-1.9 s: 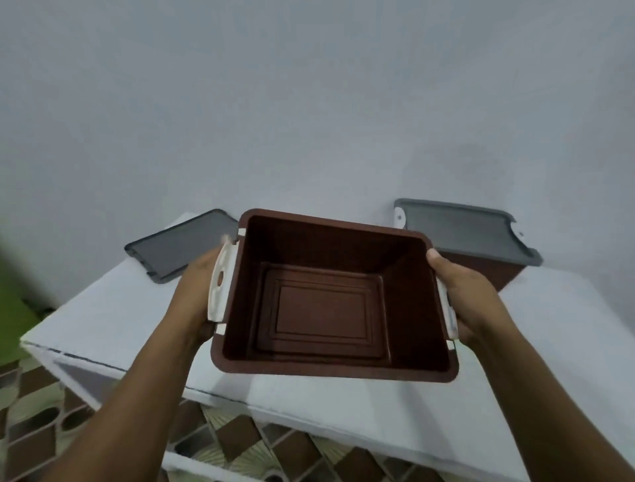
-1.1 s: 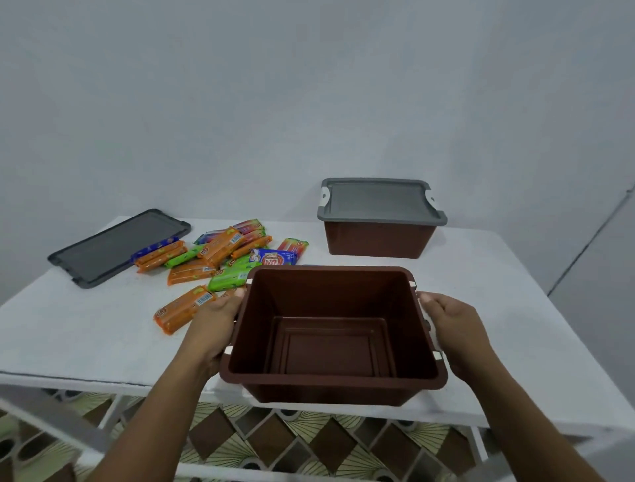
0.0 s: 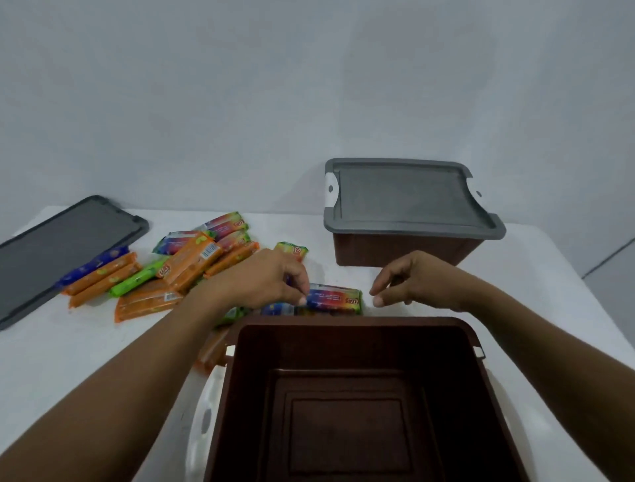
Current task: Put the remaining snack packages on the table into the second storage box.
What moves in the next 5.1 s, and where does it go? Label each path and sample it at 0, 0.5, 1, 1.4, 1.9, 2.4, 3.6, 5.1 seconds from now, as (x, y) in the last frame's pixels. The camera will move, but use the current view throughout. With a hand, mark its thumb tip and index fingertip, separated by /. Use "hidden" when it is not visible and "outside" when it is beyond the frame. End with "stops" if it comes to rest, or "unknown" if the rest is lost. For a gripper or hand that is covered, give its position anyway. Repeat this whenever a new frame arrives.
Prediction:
rainbow snack packet: (332, 298) (329, 295) (324, 270) (312, 266) (302, 387) (317, 407) (328, 392) (311, 387)
green snack packet: hidden (359, 326) (377, 291) (399, 267) (386, 379) (373, 392) (367, 391) (385, 388)
left hand: (305, 299)/(308, 293) (316, 303)/(325, 281) (313, 260)/(313, 261) (311, 269)/(308, 250) (296, 373)/(302, 361) (322, 399)/(322, 376) (317, 447)/(334, 417) (268, 336)/(300, 310)
right hand: (374, 301)/(371, 295) (375, 326)/(368, 317) (389, 309)/(388, 294) (395, 301)/(383, 263) (399, 453)/(372, 358) (397, 442)/(373, 370) (384, 457)/(373, 417) (315, 314)/(302, 311)

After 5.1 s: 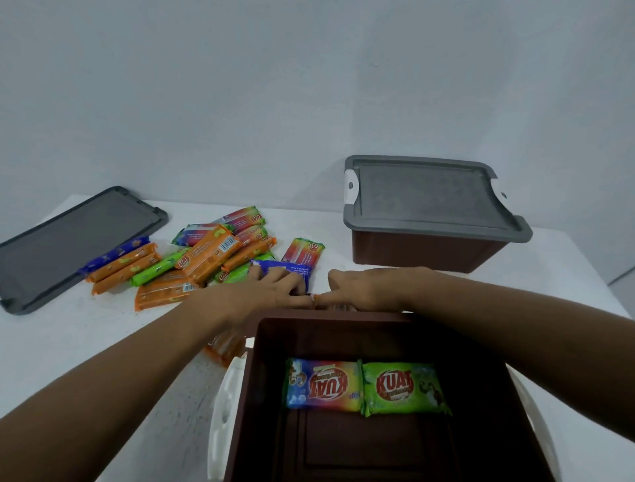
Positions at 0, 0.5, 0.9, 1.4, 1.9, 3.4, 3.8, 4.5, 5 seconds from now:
rainbow snack packet: hidden hidden (306, 267) (305, 256) (323, 378) (345, 463) (328, 467) stops
orange snack packet: hidden hidden (334, 291) (369, 256) (427, 367) (393, 450) (416, 461) stops
green snack packet: (226, 307) (226, 307) (226, 307) (226, 307) (226, 307) (226, 307) (226, 307) (226, 307) (207, 308)
left hand: (284, 331)/(316, 306) (290, 328)/(318, 302) (306, 277)/(319, 259) (312, 256)/(303, 238) (321, 367)/(330, 344) (322, 448)/(339, 441) (334, 379)/(337, 378) (132, 257)/(148, 265) (190, 251)/(186, 250)
right hand: (332, 311)/(318, 308) (332, 308)/(321, 304) (339, 298)/(344, 289) (358, 290)/(360, 241) (425, 416)/(398, 340) (424, 455)/(398, 449) (397, 405)/(388, 401) (204, 274)/(202, 277) (211, 326)/(212, 305)

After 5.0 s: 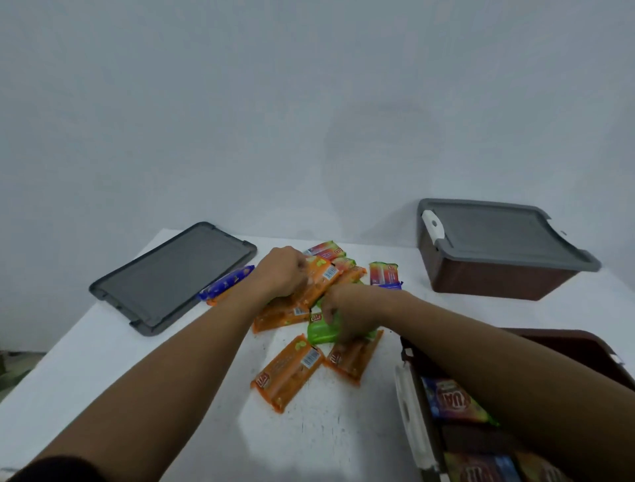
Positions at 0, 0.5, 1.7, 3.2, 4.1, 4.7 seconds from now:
orange snack packet: (315, 280) (310, 283) (472, 346) (465, 397) (449, 388) (449, 388)
green snack packet: (325, 329) (325, 314) (539, 353) (504, 395) (516, 392) (516, 392)
left hand: (307, 278)/(303, 276) (318, 284)/(310, 281) (513, 379)/(535, 343) (476, 414)/(486, 403) (485, 358)/(478, 360) (333, 327)/(337, 331)
right hand: (337, 345)/(333, 326) (333, 316)/(328, 309) (556, 400)/(532, 352) (540, 427)/(513, 387) (495, 352)/(492, 349) (365, 328)/(353, 329)

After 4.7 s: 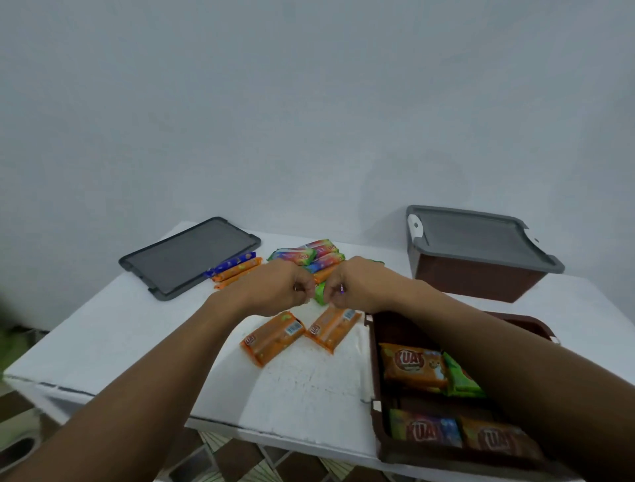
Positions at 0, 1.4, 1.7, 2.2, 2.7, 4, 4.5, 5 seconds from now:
orange snack packet: (273, 338) (296, 277) (357, 289) (433, 349) (431, 415) (427, 421) stops
orange snack packet: (332, 326) (348, 265) (413, 276) (501, 349) (487, 417) (501, 431) stops
left hand: (308, 294)/(311, 298) (306, 269)/(307, 272) (390, 245)/(377, 267) (458, 342)/(447, 336) (449, 420)/(448, 405) (466, 371)/(469, 372) (406, 298)/(410, 296) (309, 259)/(311, 257)
right hand: (335, 297)/(325, 299) (355, 276)/(347, 260) (408, 292)/(406, 275) (510, 386)/(481, 342) (504, 440)/(466, 401) (482, 390)/(468, 384) (425, 295)/(419, 293) (335, 267)/(330, 266)

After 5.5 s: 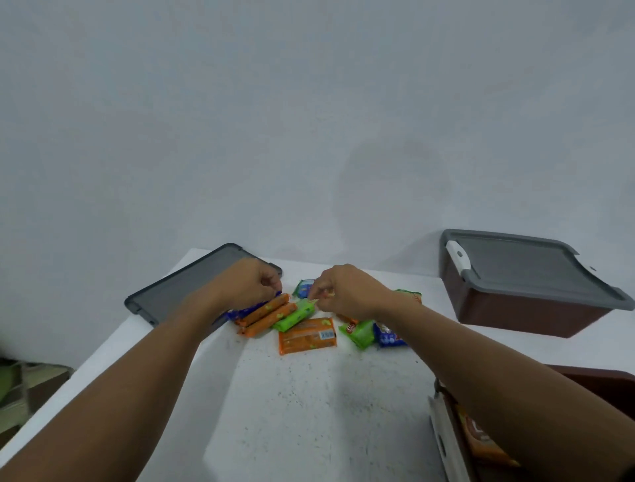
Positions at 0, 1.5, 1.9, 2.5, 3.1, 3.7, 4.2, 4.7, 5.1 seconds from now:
blue snack packet: (248, 308) (325, 277) (427, 314) (503, 404) (491, 409) (495, 417) (498, 423) (486, 423) (486, 423)
green snack packet: (295, 316) (370, 284) (489, 323) (570, 417) (551, 421) (548, 425) (570, 435) stops
left hand: (272, 293)/(280, 295) (350, 311)/(326, 276) (461, 365)/(436, 308) (547, 456)/(521, 380) (525, 459)/(507, 384) (525, 445)/(509, 417) (538, 411)/(521, 411) (483, 352)/(474, 358) (395, 303)/(386, 310)
right hand: (318, 302)/(310, 299) (366, 321)/(365, 276) (507, 372)/(491, 319) (594, 464)/(571, 398) (579, 466)/(551, 389) (582, 454)/(552, 417) (583, 431)/(566, 411) (499, 367)/(495, 368) (411, 324)/(406, 328)

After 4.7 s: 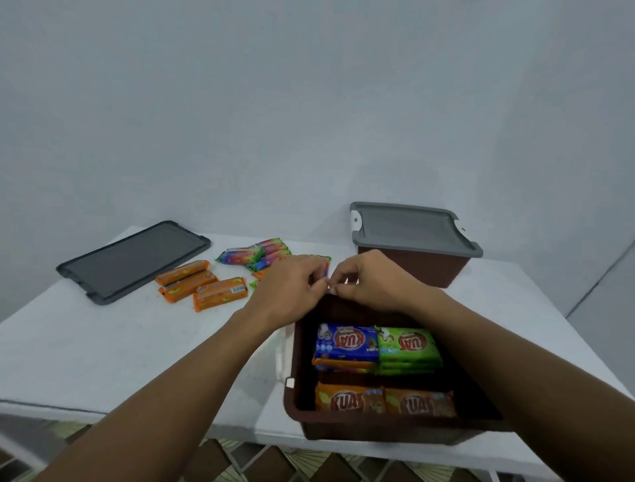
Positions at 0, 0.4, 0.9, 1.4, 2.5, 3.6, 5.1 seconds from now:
orange snack packet: (183, 272) (183, 272) (183, 272) (187, 266) (305, 250) (359, 388) (359, 394)
orange snack packet: (220, 293) (220, 293) (220, 293) (210, 297) (339, 260) (402, 379) (406, 393)
left hand: (324, 279)/(315, 283) (269, 249)/(260, 254) (196, 252)/(197, 250) (187, 275)/(185, 265) (316, 251)/(301, 245) (382, 381)/(371, 382) (369, 396)/(372, 387)
right hand: (331, 288)/(331, 290) (281, 265)/(278, 269) (214, 273)/(210, 267) (220, 305)/(203, 281) (324, 287)/(330, 252) (407, 404)/(387, 362) (399, 400)/(398, 398)

